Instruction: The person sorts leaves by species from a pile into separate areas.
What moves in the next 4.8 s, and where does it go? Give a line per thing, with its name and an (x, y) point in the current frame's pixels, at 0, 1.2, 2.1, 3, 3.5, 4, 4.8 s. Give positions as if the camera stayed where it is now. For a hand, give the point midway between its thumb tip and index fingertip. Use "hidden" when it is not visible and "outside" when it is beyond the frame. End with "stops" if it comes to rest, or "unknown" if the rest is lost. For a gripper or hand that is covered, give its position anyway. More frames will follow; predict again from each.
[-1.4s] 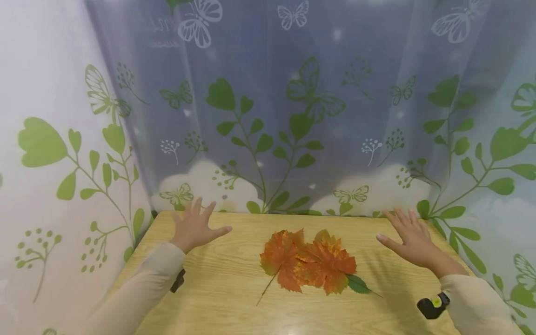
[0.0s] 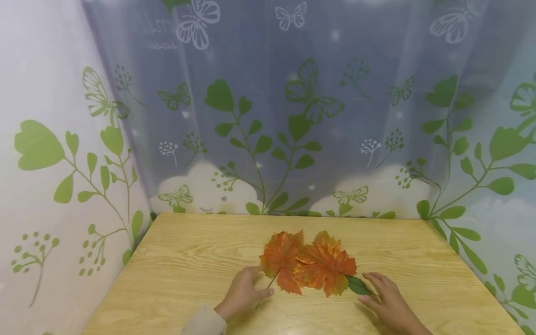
orange maple leaf: (281, 259) (281, 258) (282, 259) (282, 259) (282, 255) (272, 238) (220, 241)
left hand: (269, 273) (270, 285) (268, 284) (268, 283) (268, 277) (255, 263) (208, 268)

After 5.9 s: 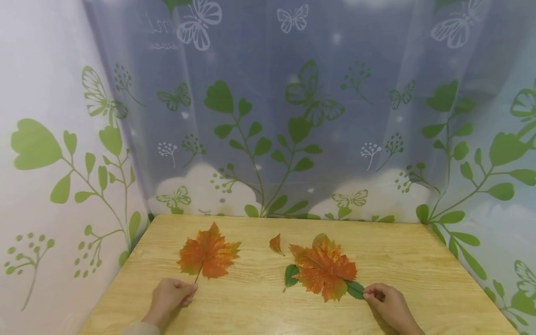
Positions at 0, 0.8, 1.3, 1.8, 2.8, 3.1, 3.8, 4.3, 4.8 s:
orange maple leaf: (325, 270) (325, 270) (326, 267) (319, 247) (246, 238) (235, 249) (234, 252) stops
right hand: (359, 288) (359, 288) (361, 284) (350, 272) (262, 261) (246, 278) (223, 291) (220, 288) (219, 288)

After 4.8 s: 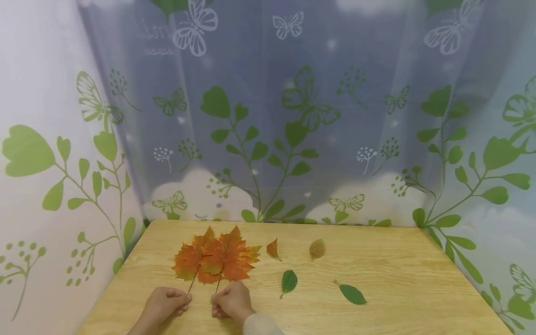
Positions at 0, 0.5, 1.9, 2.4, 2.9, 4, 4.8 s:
left hand: (195, 292) (195, 292) (195, 292) (195, 292) (195, 292) (197, 280) (279, 283)
right hand: (215, 294) (214, 294) (291, 257) (333, 271) (332, 277) stops

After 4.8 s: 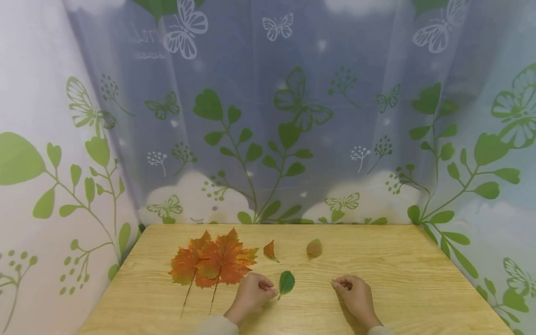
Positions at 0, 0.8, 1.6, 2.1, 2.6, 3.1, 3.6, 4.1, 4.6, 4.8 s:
long green leaf: hidden hidden (344, 278) (334, 276) (330, 278) (332, 277) (345, 286) stops
right hand: (332, 278) (331, 277) (341, 260) (343, 264) (339, 278) (340, 280) (353, 292) stops

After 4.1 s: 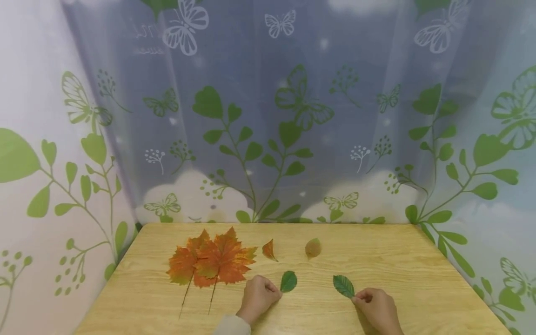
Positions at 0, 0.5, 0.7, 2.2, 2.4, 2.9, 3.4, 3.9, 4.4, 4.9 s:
oval green leaf: (288, 281) (288, 281) (289, 281) (340, 284) stops
left hand: (280, 289) (280, 289) (280, 289) (336, 295) (339, 299) (340, 298) (340, 299) (341, 297) (301, 262) (269, 246)

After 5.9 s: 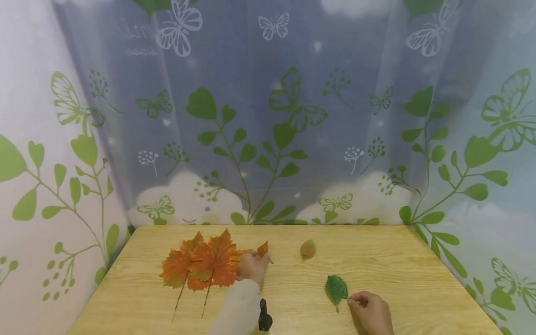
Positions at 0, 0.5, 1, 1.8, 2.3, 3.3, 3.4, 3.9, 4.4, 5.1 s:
small curled orange leaf: (263, 249) (264, 250) (264, 248) (262, 247) (270, 246) (270, 248) (270, 248) (264, 247) (276, 256) (269, 263)
left hand: (264, 249) (270, 253) (264, 248) (267, 250) (266, 251) (263, 251) (262, 250) (259, 249) (265, 249) (265, 263)

